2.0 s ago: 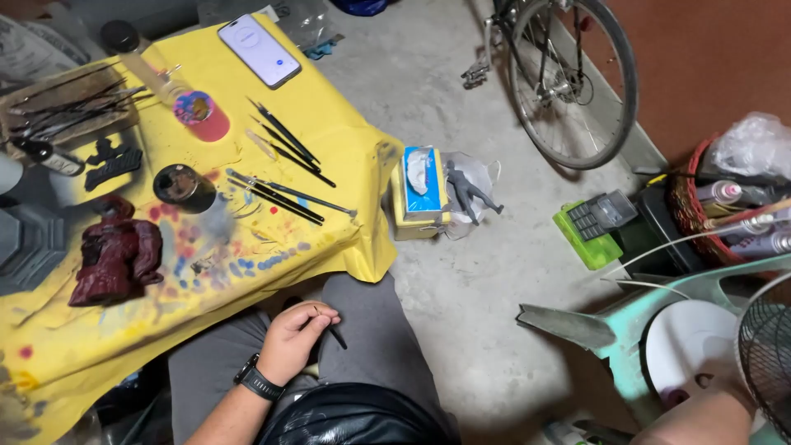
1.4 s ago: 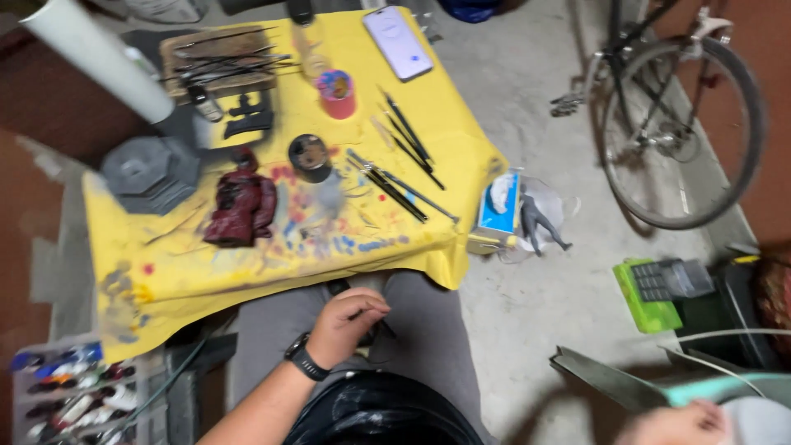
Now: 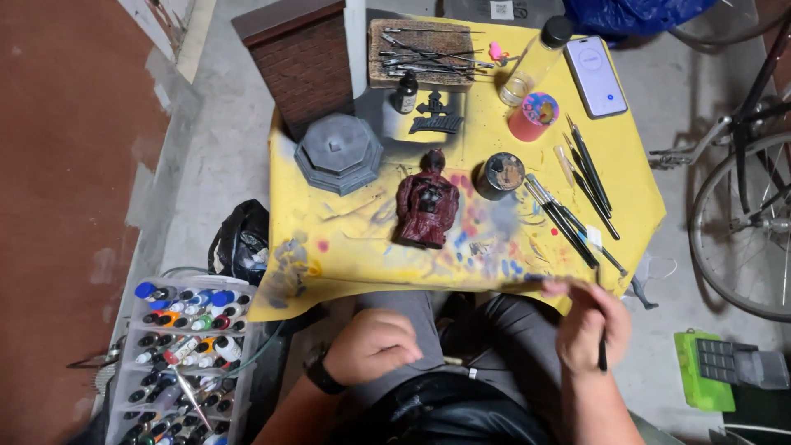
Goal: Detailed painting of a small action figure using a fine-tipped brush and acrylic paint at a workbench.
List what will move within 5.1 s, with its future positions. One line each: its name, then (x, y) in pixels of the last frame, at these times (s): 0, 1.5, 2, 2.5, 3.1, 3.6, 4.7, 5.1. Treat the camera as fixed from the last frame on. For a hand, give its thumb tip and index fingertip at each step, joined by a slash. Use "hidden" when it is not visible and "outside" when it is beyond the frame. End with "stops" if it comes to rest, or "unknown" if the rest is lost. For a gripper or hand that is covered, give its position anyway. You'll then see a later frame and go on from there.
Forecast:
black fine-tipped paintbrush: (602, 331) hidden (556, 343) (538, 339) (517, 335) (578, 231) (654, 262) (566, 284)
small black paint bottle: (405, 93) (405, 93) (405, 93) (405, 93) (405, 93) (405, 93) (370, 183) (507, 273)
black paint bottle cap: (409, 78) (409, 78) (409, 78) (409, 78) (409, 78) (409, 78) (336, 165) (512, 273)
left hand: (419, 349)/(420, 358) (376, 287)/(347, 313) (373, 394)/(361, 392) (361, 400)/(351, 408) (377, 357)/(365, 360) (428, 218)/(431, 211) (378, 185)/(383, 142) (524, 300)/(523, 256)

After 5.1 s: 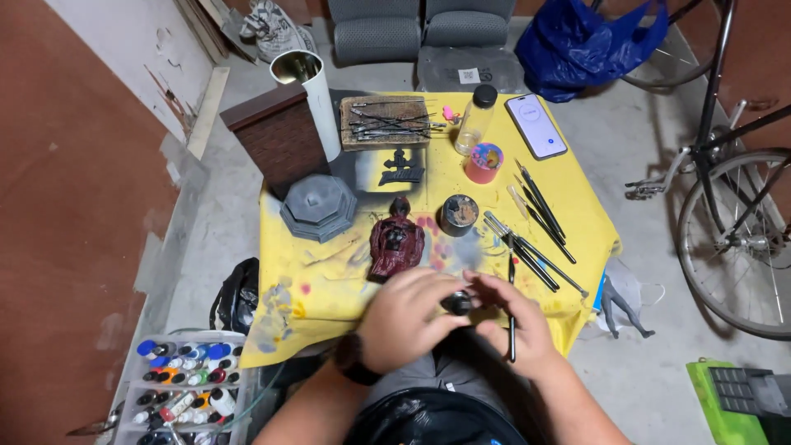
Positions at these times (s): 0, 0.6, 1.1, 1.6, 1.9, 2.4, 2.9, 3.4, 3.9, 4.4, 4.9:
black fine-tipped paintbrush: (512, 309) hidden hidden (624, 293) (577, 309) (494, 337) (505, 323) (519, 326) (521, 299) (525, 282) (537, 259)
small black paint bottle: (459, 302) (644, 261) (621, 271) (592, 275) (581, 286) (459, 328) (458, 324) (468, 334) (463, 301) (463, 286) (432, 217)
black paint bottle cap: (463, 302) (682, 267) (653, 277) (617, 279) (615, 281) (480, 328) (481, 323) (495, 333) (488, 300) (493, 287) (513, 257)
dark red action figure: (395, 241) (397, 239) (388, 245) (378, 245) (377, 247) (396, 250) stops
left hand: (463, 317)/(460, 283) (410, 275)/(387, 242) (365, 264)/(361, 240) (339, 252)/(346, 232) (340, 253)/(350, 235) (464, 348)/(461, 298) (468, 339)/(457, 307) (473, 343)/(480, 324) (471, 316)/(471, 285) (466, 297)/(471, 274) (438, 232)/(444, 207)
right hand: (481, 317)/(482, 276) (679, 284)/(667, 251) (653, 294)/(647, 264) (614, 293)/(613, 269) (603, 300)/(590, 274) (477, 343)/(465, 313) (480, 329)/(493, 333) (495, 343)/(490, 321) (492, 304)/(491, 290) (488, 292)/(489, 272) (508, 261)/(513, 245)

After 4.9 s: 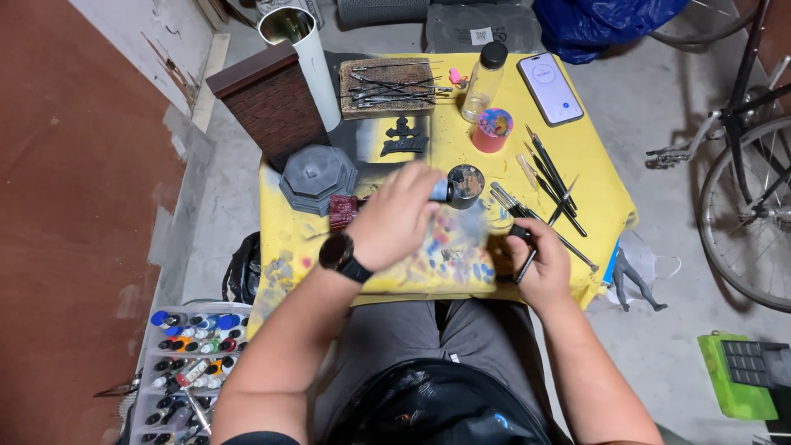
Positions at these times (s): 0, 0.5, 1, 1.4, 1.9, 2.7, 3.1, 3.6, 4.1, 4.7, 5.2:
black fine-tipped paintbrush: (544, 235) (529, 237) (530, 237) (530, 237) (531, 237) (532, 238) (532, 237) (531, 237) (539, 211) (528, 265) (542, 272)
small black paint bottle: (434, 190) (444, 164) (449, 166) hidden hidden hidden hidden (448, 163) (443, 199) (474, 273) (482, 272)
black paint bottle cap: (519, 232) (504, 236) (506, 236) (506, 234) (506, 234) (507, 234) (507, 234) (504, 233) (504, 215) (501, 270) (508, 268)
left hand: (439, 206)/(446, 180) (435, 160)/(442, 154) (441, 158)/(445, 155) (443, 156)/(448, 154) (449, 155)/(452, 154) (452, 153)/(455, 153) (453, 151)/(457, 151) (436, 156)/(441, 150) (444, 210)/(450, 184) (480, 282)/(491, 260) (484, 282)/(498, 264)
right hand: (513, 236)/(519, 220) (500, 239)/(505, 225) (500, 239)/(506, 225) (500, 239)/(506, 226) (500, 239)/(506, 225) (503, 238)/(509, 224) (502, 237)/(509, 224) (499, 238)/(507, 224) (495, 221)/(506, 205) (503, 272)/(506, 267) (509, 274)/(512, 259)

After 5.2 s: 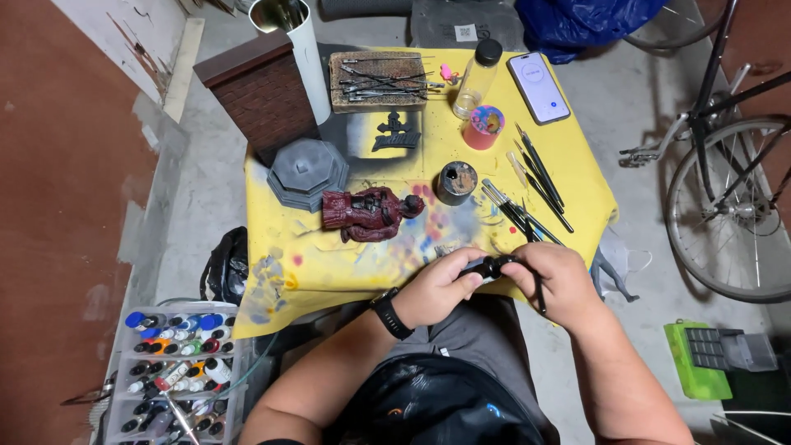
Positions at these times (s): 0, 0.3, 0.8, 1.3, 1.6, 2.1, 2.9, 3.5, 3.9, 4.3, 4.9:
black fine-tipped paintbrush: (535, 266) (541, 280) (523, 254) (526, 130) (560, 111) (531, 178) (519, 171) (518, 166) (517, 168) (515, 174) (516, 177)
small black paint bottle: (477, 267) (477, 270) (476, 265) (496, 156) stops
black paint bottle cap: (503, 263) (501, 265) (498, 261) (508, 147) (503, 143) stops
left hand: (479, 277)/(492, 259) (475, 277)/(488, 258) (484, 276)/(479, 246) (452, 282)/(455, 265) (427, 285)/(433, 276) (346, 239)/(335, 231) (342, 227)/(308, 196) (345, 229)/(312, 201) (434, 207)/(437, 142) (443, 187)/(469, 134) (456, 202)/(470, 141)
right hand: (504, 269)/(505, 254) (505, 273)/(503, 250) (498, 259)/(499, 255) (505, 152)/(508, 138) (531, 139)/(532, 120) (516, 171)/(514, 170) (507, 165)/(501, 169) (504, 162)/(498, 167) (505, 163)/(498, 168) (501, 168)/(495, 173) (503, 172)/(497, 176)

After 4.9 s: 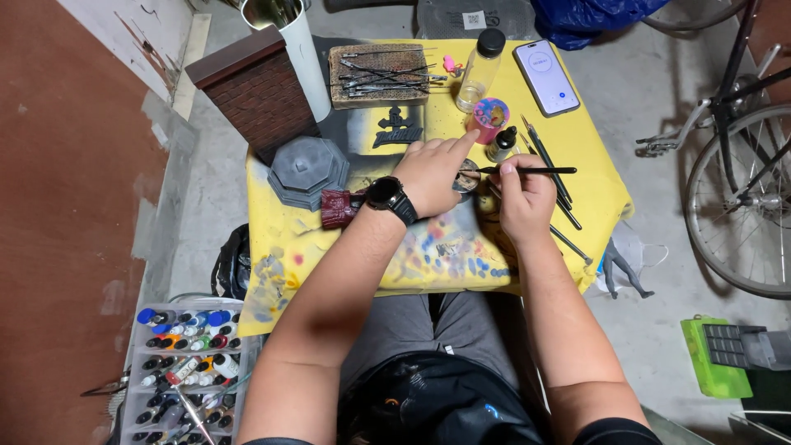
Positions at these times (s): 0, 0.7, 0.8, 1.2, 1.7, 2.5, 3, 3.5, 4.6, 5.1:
black fine-tipped paintbrush: (522, 171) (517, 196) (515, 196) (515, 197) (511, 202) (510, 199) (513, 198) (532, 196) (455, 230) (454, 229)
dark red action figure: (342, 208) (342, 208) (342, 208) (342, 208) (342, 208) (342, 208) (342, 208) (360, 206) (351, 204) (352, 203)
left hand: (459, 197)/(474, 132) (459, 199)/(466, 135) (460, 199)/(468, 135) (462, 197)/(467, 133) (460, 196)/(465, 132) (460, 196)/(464, 132) (456, 201)/(460, 134) (346, 214)/(320, 191) (355, 218)/(320, 187) (355, 218)/(319, 188)
right hand: (508, 165)/(501, 170) (503, 185)/(499, 189) (502, 186)/(499, 190) (500, 189)/(498, 191) (495, 193)/(494, 193) (496, 191)/(493, 190) (502, 189)/(498, 190) (527, 191)/(522, 190) (429, 219)/(432, 217) (428, 218)/(429, 217)

